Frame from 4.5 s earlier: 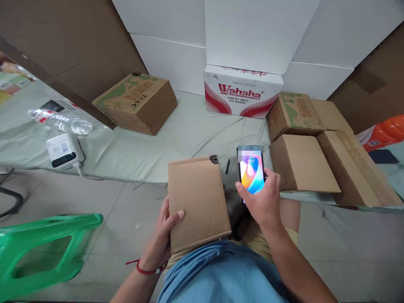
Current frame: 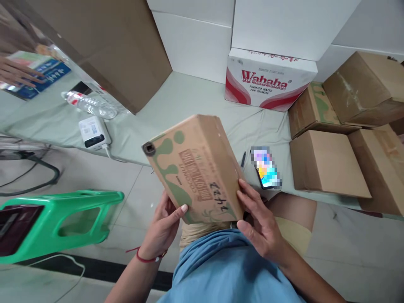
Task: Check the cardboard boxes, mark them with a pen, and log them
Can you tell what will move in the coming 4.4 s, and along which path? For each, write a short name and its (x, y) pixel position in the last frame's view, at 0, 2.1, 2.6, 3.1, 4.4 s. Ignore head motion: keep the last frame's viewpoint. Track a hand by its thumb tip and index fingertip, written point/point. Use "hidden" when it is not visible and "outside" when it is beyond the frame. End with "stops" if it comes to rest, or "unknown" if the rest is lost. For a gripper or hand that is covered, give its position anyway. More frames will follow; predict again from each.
coconut-print cardboard box marked 2422: (197, 170) (235, 128) (246, 119) (208, 148) (190, 184)
left hand: (187, 203)/(182, 182) (169, 177)/(196, 173) (233, 193)/(226, 157) (161, 160)/(195, 156) (172, 203)/(177, 193)
right hand: (237, 223)/(237, 192) (251, 140)/(255, 107) (299, 118)/(296, 113) unknown

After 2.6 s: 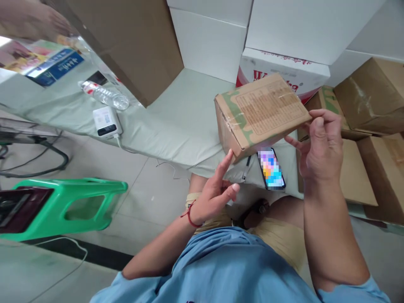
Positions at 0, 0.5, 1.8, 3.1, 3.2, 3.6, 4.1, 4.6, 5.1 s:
coconut-print cardboard box marked 2422: (260, 116) (229, 140) (197, 178) (213, 191) (214, 190) (237, 190) (254, 194) stops
pen with black grip: (246, 167) (246, 167) (246, 167) (251, 162) (252, 161) (322, 126) (265, 147) (262, 144) (264, 142)
left hand: (241, 187)/(235, 153) (174, 151)/(204, 150) (179, 194)/(183, 185) (197, 198)/(193, 174) (198, 198)/(194, 174) (219, 195)/(211, 171) (232, 193)/(228, 172) stops

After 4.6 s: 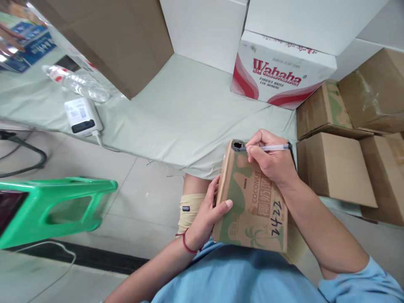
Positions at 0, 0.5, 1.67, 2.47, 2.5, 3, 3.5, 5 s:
coconut-print cardboard box marked 2422: (252, 197) (252, 196) (252, 196) (252, 196) (251, 196) (213, 190) (186, 170) outside
pen with black grip: (265, 148) (267, 146) (270, 144) (270, 150) (266, 149) (295, 152) (243, 164) (243, 164)
left hand: (232, 199)/(224, 174) (231, 197)/(223, 175) (232, 198)/(225, 175) (231, 198)/(224, 175) (231, 198)/(224, 175) (180, 201)/(191, 182) (146, 194)/(156, 172) (388, 229)/(380, 180)
right hand: (249, 149)/(250, 153) (251, 144)/(252, 147) (256, 142)/(258, 145) (253, 150)/(258, 154) (252, 149)/(257, 154) (272, 152)/(268, 150) (254, 171)/(248, 156) unknown

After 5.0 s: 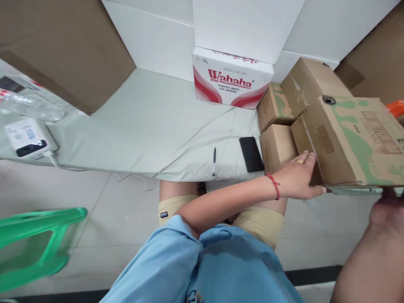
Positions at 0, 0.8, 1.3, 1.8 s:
coconut-print cardboard box marked 2422: (353, 141) (349, 136) (279, 136) (151, 158)
left hand: (321, 189)/(314, 154) (321, 166)/(314, 149) (225, 138)/(231, 125) (102, 195)/(123, 179)

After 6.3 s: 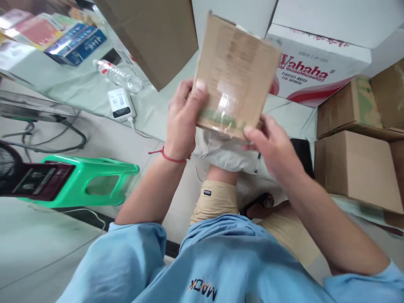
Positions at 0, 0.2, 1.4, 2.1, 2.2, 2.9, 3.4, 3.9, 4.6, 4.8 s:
coconut-print cardboard box marked 2422: (236, 80) (248, 135) (233, 141) (263, 139) (265, 141) (259, 143) stops
pen with black grip: (258, 162) (264, 161) (289, 160) (351, 135) (303, 114) (261, 104) (261, 104) (268, 101) (261, 104) (257, 105)
left hand: (202, 78)/(206, 87) (221, 141)/(217, 127) (238, 189)/(215, 148) (250, 181)/(264, 173) (266, 187)/(261, 179) (274, 174)/(273, 153) stops
right hand: (240, 127)/(245, 117) (244, 190)/(241, 188) (291, 157)/(283, 149) (326, 123)/(324, 123) (279, 113)/(280, 109) (246, 100)/(245, 106) (246, 103)/(249, 110) (256, 95)/(256, 104) (245, 101)/(245, 105) (244, 101)/(243, 106)

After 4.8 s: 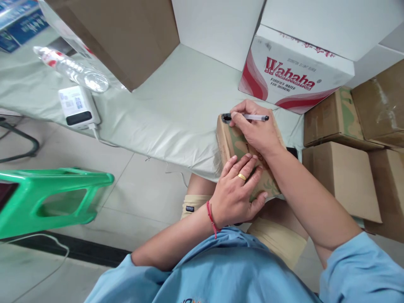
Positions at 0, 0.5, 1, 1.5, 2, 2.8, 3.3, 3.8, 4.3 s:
coconut-print cardboard box marked 2422: (250, 154) (252, 155) (250, 168) (246, 166) (250, 167) (258, 165) (250, 166) (248, 165) (186, 100)
black smartphone: (292, 154) (292, 154) (292, 154) (296, 169) (290, 180) (281, 168) (329, 173) (296, 179) (325, 194)
pen with black grip: (248, 117) (275, 108) (292, 173) hidden hidden hidden hidden hidden (272, 174)
left hand: (266, 194)/(265, 170) (267, 205)/(264, 172) (229, 211)/(245, 189) (234, 211)/(249, 190) (238, 212)/(254, 191) (245, 213)/(256, 193) (202, 196)/(197, 176) (230, 198)/(218, 176) (159, 130)/(155, 130)
right hand: (233, 112)/(232, 117) (264, 94)/(261, 98) (291, 166)/(285, 159) (276, 174)/(296, 166) (271, 181)/(287, 177) (237, 173)/(270, 150) (294, 168)/(319, 167) (274, 181)/(290, 173) (298, 205)/(301, 197)

